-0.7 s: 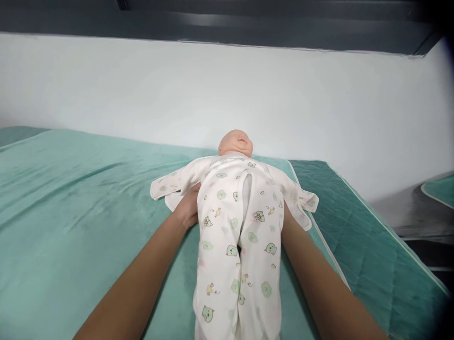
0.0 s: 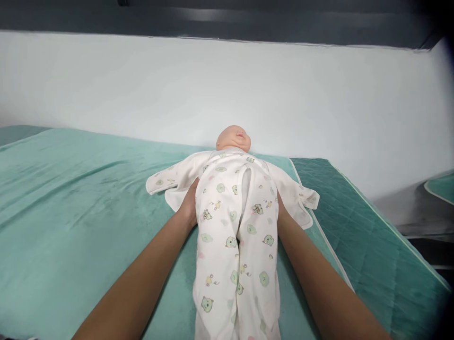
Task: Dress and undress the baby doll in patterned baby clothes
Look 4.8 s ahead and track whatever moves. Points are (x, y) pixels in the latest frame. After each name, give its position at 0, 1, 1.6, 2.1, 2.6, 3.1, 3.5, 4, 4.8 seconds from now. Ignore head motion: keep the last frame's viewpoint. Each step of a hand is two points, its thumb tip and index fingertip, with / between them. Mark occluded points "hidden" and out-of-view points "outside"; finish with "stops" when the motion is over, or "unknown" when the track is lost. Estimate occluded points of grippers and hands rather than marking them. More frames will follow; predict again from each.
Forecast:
patterned baby pants: hidden (234, 233) (235, 232) (235, 225) (234, 227) (237, 222) (236, 231) stops

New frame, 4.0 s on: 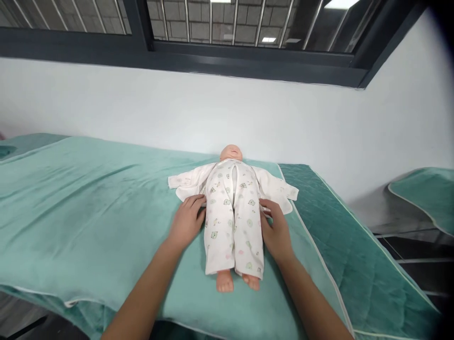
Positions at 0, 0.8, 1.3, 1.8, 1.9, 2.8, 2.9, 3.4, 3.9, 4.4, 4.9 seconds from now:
left hand: (204, 209)/(209, 199) (216, 273)/(222, 271) (200, 287)/(200, 278) (235, 268)/(239, 262) (241, 273)/(246, 269) (207, 285)/(212, 269) (210, 280)/(215, 270) (200, 274)/(207, 268) (208, 204)/(211, 204) (219, 200)/(223, 198) (222, 208)/(225, 198)
right hand: (261, 213)/(259, 202) (242, 263)/(229, 262) (248, 285)/(239, 272) (264, 285)/(259, 271) (261, 280)/(259, 275) (271, 290)/(269, 278) (259, 291)/(253, 277) (244, 285)/(237, 284) (257, 208)/(252, 209) (249, 213)/(244, 205) (250, 212)/(244, 208)

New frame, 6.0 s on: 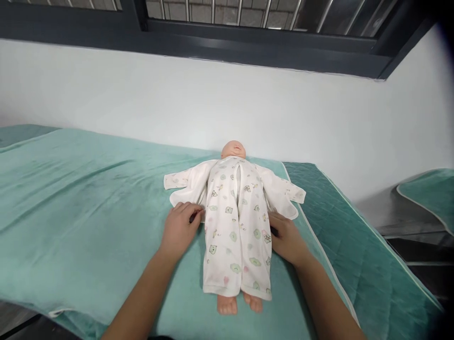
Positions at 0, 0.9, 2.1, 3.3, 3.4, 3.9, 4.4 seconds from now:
patterned baby shirt: (196, 182) (194, 188) (196, 183) (238, 190) stops
left hand: (198, 211)/(201, 213) (178, 202)/(178, 204) (185, 195)/(184, 202) (238, 151)/(238, 153) (238, 152)/(237, 155) (237, 152)/(236, 154) (235, 156)/(235, 154)
right hand: (263, 227)/(263, 234) (291, 201)/(294, 206) (254, 165)/(253, 171) (243, 153)/(239, 157) (244, 152)/(239, 155) (239, 155)/(236, 155) (235, 161)/(237, 159)

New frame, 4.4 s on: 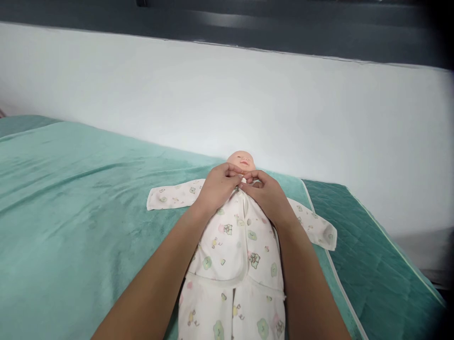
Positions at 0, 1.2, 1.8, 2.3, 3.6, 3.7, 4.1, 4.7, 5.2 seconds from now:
left hand: (243, 178)/(243, 173) (236, 181)/(246, 180) (234, 179)/(245, 179) (228, 190)/(242, 189) (241, 198)/(241, 204) (241, 197)/(241, 206) (241, 202)/(241, 207) (233, 200)/(240, 202) (243, 232)/(242, 231)
right hand: (242, 184)/(245, 181) (253, 182)/(248, 182) (256, 183)/(244, 183) (258, 192)/(251, 185) (245, 203)/(246, 197) (242, 205)/(245, 197) (240, 208)/(244, 197) (240, 219)/(247, 201) (249, 234)/(257, 248)

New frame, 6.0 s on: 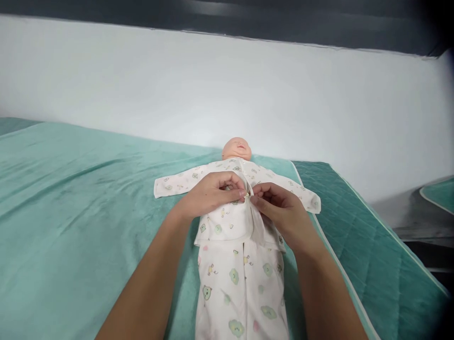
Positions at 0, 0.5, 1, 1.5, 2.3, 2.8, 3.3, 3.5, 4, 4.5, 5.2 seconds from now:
patterned baby shirt: (240, 206) (239, 206) (238, 208) (241, 207) (238, 206) (238, 204) (234, 204) (240, 197) stops
left hand: (247, 193)/(245, 196) (248, 195)/(243, 192) (248, 199)/(245, 192) (244, 193)/(247, 193) (245, 188)/(243, 200) (222, 170)/(226, 170) (201, 198)/(205, 182) (170, 196)/(170, 179) (158, 192)/(165, 179) stops
right hand: (253, 197)/(251, 195) (245, 202)/(246, 196) (242, 207)/(243, 198) (262, 189)/(259, 189) (250, 194)/(249, 186) (251, 190)/(252, 176) (254, 213)/(253, 188) (277, 221)/(276, 196) (308, 207)/(309, 197) unknown

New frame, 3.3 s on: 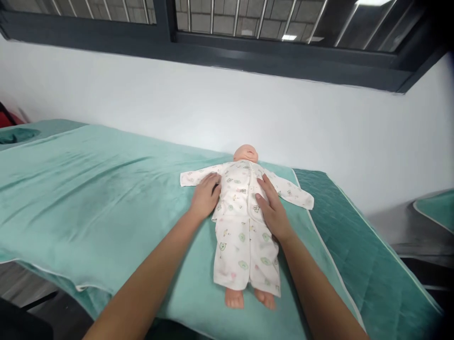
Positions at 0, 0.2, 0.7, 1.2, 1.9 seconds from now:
left hand: (218, 185)/(220, 175) (192, 184)/(193, 172) (183, 180)/(188, 172) stops
right hand: (257, 195)/(258, 179) (275, 205)/(275, 187) (302, 202)/(305, 195) unknown

